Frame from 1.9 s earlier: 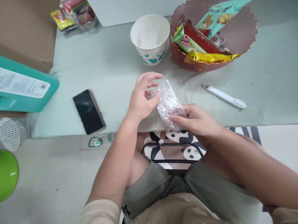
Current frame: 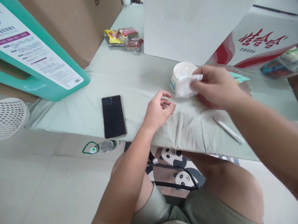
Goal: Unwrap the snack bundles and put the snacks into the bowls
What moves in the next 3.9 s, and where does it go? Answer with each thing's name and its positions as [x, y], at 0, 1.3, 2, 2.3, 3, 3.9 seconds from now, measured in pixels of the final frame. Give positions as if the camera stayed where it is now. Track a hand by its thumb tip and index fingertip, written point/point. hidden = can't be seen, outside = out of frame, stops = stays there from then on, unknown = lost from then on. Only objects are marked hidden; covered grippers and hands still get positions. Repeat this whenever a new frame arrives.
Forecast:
small folded clear plastic wrap: [187, 86] [156, 74] [163, 58] [183, 71] hidden hidden
left hand: [175, 106]/[171, 99] [162, 102]/[161, 100] [165, 102]/[164, 102] [166, 102]/[165, 101] [167, 101]/[166, 101] [159, 103]/[158, 101]

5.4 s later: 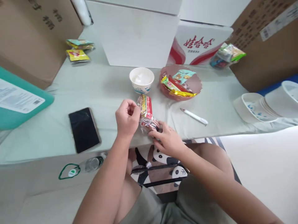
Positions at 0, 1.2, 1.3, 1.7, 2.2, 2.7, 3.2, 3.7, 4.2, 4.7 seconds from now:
brown and white snack packet bundle: [151, 126] [172, 121] [169, 123] [176, 119] [186, 119] [181, 119] [180, 120] [179, 122] [182, 120] [183, 123]
red and yellow wrapped snack bundle: [145, 107] [156, 105] [153, 104] [143, 100] [140, 103] stops
white utility knife: [195, 116] [195, 116] [195, 116] [195, 116] [195, 116] [193, 115] [199, 129] [188, 133] [201, 143] [201, 111]
left hand: [139, 107]/[137, 109] [158, 114]/[155, 105] [153, 111]/[152, 104] [146, 110]/[144, 101] [162, 117]/[160, 110] [178, 124]/[176, 114] [176, 126]/[175, 118] [178, 127]/[175, 121] [178, 125]/[171, 119] [177, 126]/[172, 121]
right hand: [154, 139]/[148, 134] [169, 132]/[164, 131] [169, 132]/[164, 131] [174, 130]/[172, 123] [182, 125]/[188, 113] [196, 123]/[193, 118] [200, 128]/[195, 132] [188, 134]/[183, 140] [198, 143]/[191, 147] [198, 116]/[193, 111]

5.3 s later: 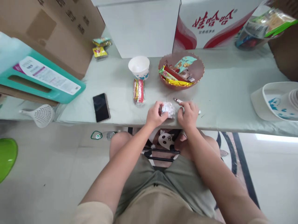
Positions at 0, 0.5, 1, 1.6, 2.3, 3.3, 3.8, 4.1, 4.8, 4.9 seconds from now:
brown and white snack packet bundle: [167, 110] [171, 107] [168, 107] [169, 111] [173, 94] [163, 99] [165, 103] [165, 102] [156, 98] [155, 99]
large clear plastic wrap sheet: hidden hidden hidden hidden hidden [165, 98] [174, 96] [169, 87] [156, 93] [156, 92]
left hand: [166, 112]/[163, 108] [167, 111]/[164, 106] [168, 111]/[164, 105] [168, 112]/[166, 107] [172, 101]/[168, 87] [167, 103]/[164, 88] [164, 110]/[166, 92] [167, 101]/[166, 90] [154, 84]/[153, 91] [153, 83]/[153, 91]
right hand: [181, 107]/[178, 104] [181, 110]/[178, 107] [183, 108]/[178, 105] [181, 112]/[178, 107] [181, 101]/[179, 97] [167, 101]/[167, 100] [185, 89]/[182, 93] [171, 103]/[174, 101] [159, 115]/[159, 117] [159, 116]/[160, 118]

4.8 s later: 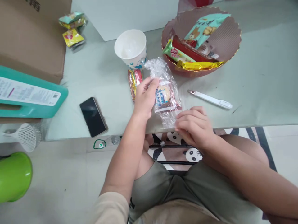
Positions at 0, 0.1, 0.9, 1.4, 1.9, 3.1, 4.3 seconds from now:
brown and white snack packet bundle: [165, 97] [165, 98] [179, 101] [178, 100] [184, 103] [186, 99] [197, 92]
large clear plastic wrap sheet: [166, 90] [165, 87] [189, 106] [183, 101] [171, 98] [172, 109] [177, 90]
left hand: [160, 75]/[160, 86] [160, 74]/[160, 86] [177, 92]/[168, 90] [173, 100]/[167, 107] [148, 85]/[158, 98] [173, 97]/[161, 98] [170, 102]/[165, 102]
right hand: [176, 125]/[178, 129] [177, 127]/[179, 129] [197, 101]/[200, 109] [179, 115]/[175, 117] [184, 103]/[186, 91] [181, 110]/[191, 88] [202, 91]/[203, 86]

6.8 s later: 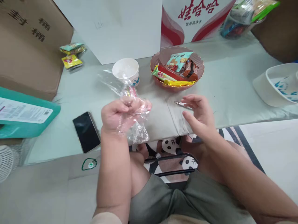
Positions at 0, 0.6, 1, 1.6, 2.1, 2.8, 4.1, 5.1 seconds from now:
large clear plastic wrap sheet: [130, 109] [168, 125] [171, 105] [159, 102] [172, 98] [173, 107] [167, 112] [174, 105]
left hand: [129, 108]/[121, 114] [155, 109]/[144, 118] [151, 96]/[146, 102] [125, 79]/[126, 93] [139, 89]/[132, 102] [136, 91]/[139, 96] [126, 86]/[118, 91] [166, 100]/[165, 103]
right hand: [183, 111]/[185, 100] [181, 113]/[185, 117] [193, 94]/[198, 99] [183, 103]/[183, 109] [214, 85]/[207, 95] [218, 84]/[211, 95] [202, 101]/[205, 103] [182, 101]/[185, 105]

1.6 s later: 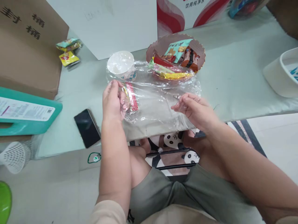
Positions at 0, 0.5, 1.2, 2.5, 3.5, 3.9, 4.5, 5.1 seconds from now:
large clear plastic wrap sheet: [154, 96] [168, 92] [167, 102] [161, 108] [170, 100] [170, 103] [165, 104] [168, 111]
left hand: [117, 74]/[119, 88] [133, 84]/[127, 98] [125, 86]/[132, 92] [113, 81]/[108, 87] [160, 95]/[162, 97] [169, 106]/[163, 101] [153, 101]/[151, 100] [157, 105]/[154, 102]
right hand: [179, 97]/[180, 103] [213, 75]/[206, 87] [217, 74]/[210, 87] [199, 95]/[204, 96] [179, 95]/[183, 100] [177, 101]/[181, 101] [180, 100]/[176, 100] [173, 103]/[182, 87]

